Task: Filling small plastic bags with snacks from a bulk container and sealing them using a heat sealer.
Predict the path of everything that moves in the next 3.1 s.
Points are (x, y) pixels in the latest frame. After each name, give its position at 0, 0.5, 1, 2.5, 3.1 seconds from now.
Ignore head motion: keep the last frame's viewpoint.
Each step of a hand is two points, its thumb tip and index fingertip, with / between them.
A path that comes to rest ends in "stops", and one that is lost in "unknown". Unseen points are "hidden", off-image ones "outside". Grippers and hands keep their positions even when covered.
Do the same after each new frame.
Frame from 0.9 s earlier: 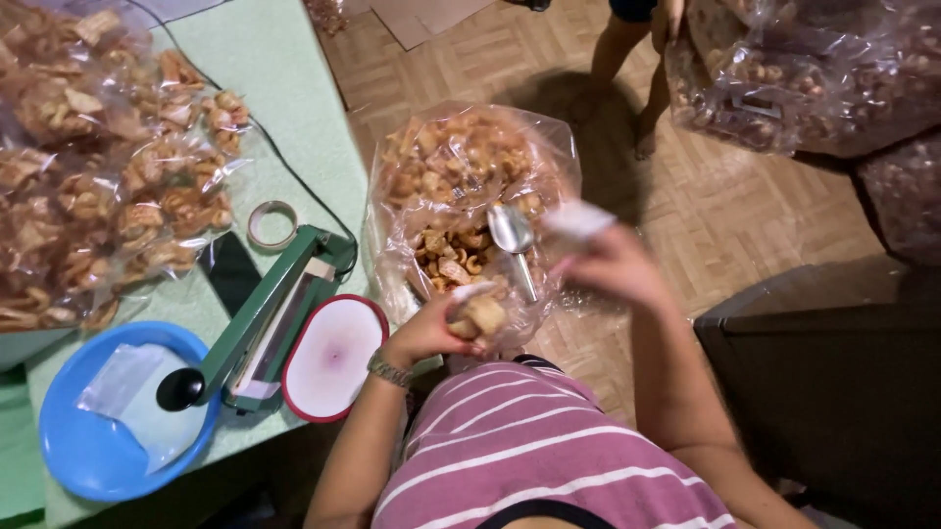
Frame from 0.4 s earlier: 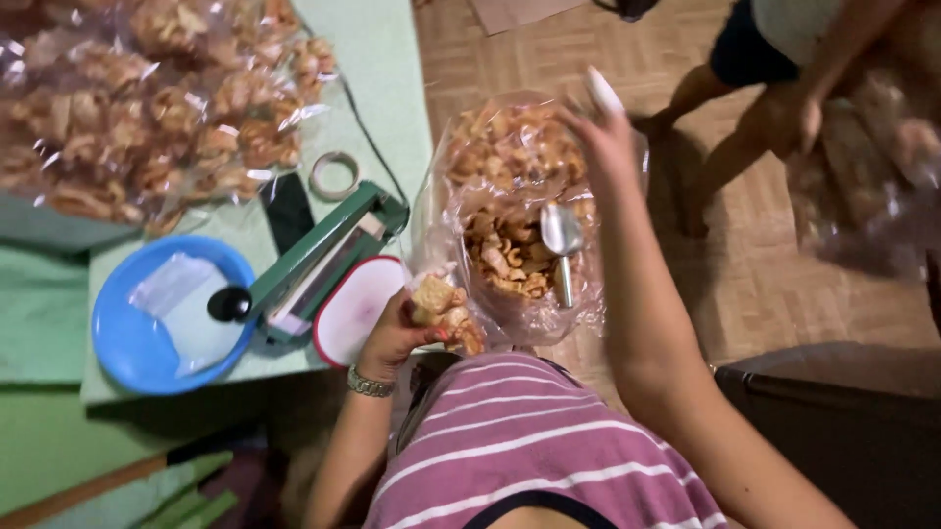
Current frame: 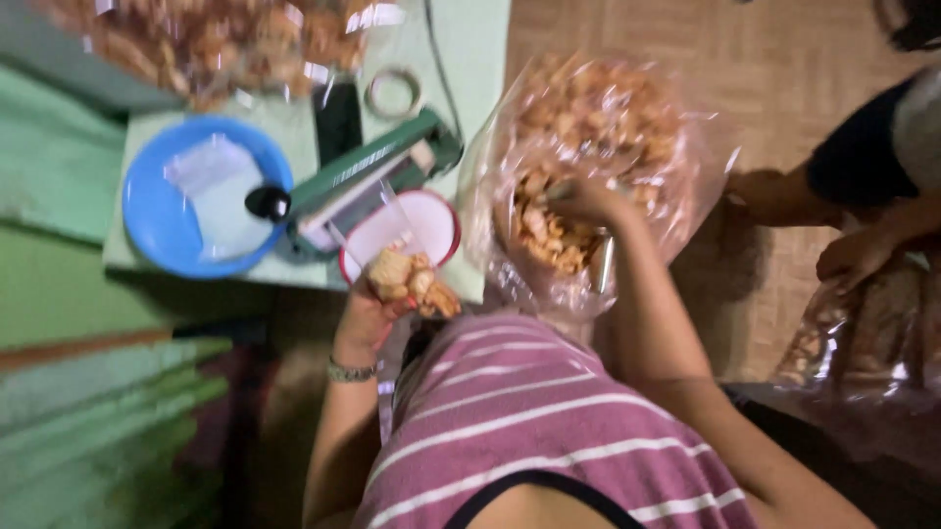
small clear plastic bag of snacks: (407, 279) (433, 266) (445, 261) (472, 248) (440, 253)
large golden snack piece: hidden hidden hidden (592, 192) (547, 237)
left hand: (423, 304)/(402, 250) (458, 299)/(429, 240) (473, 294)/(453, 247) (486, 288)/(473, 244) (454, 282)/(435, 242)
right hand: (542, 217)/(550, 211) (546, 271)/(556, 260) (566, 249)/(573, 239) (627, 194)/(626, 175) (564, 228)/(572, 224)

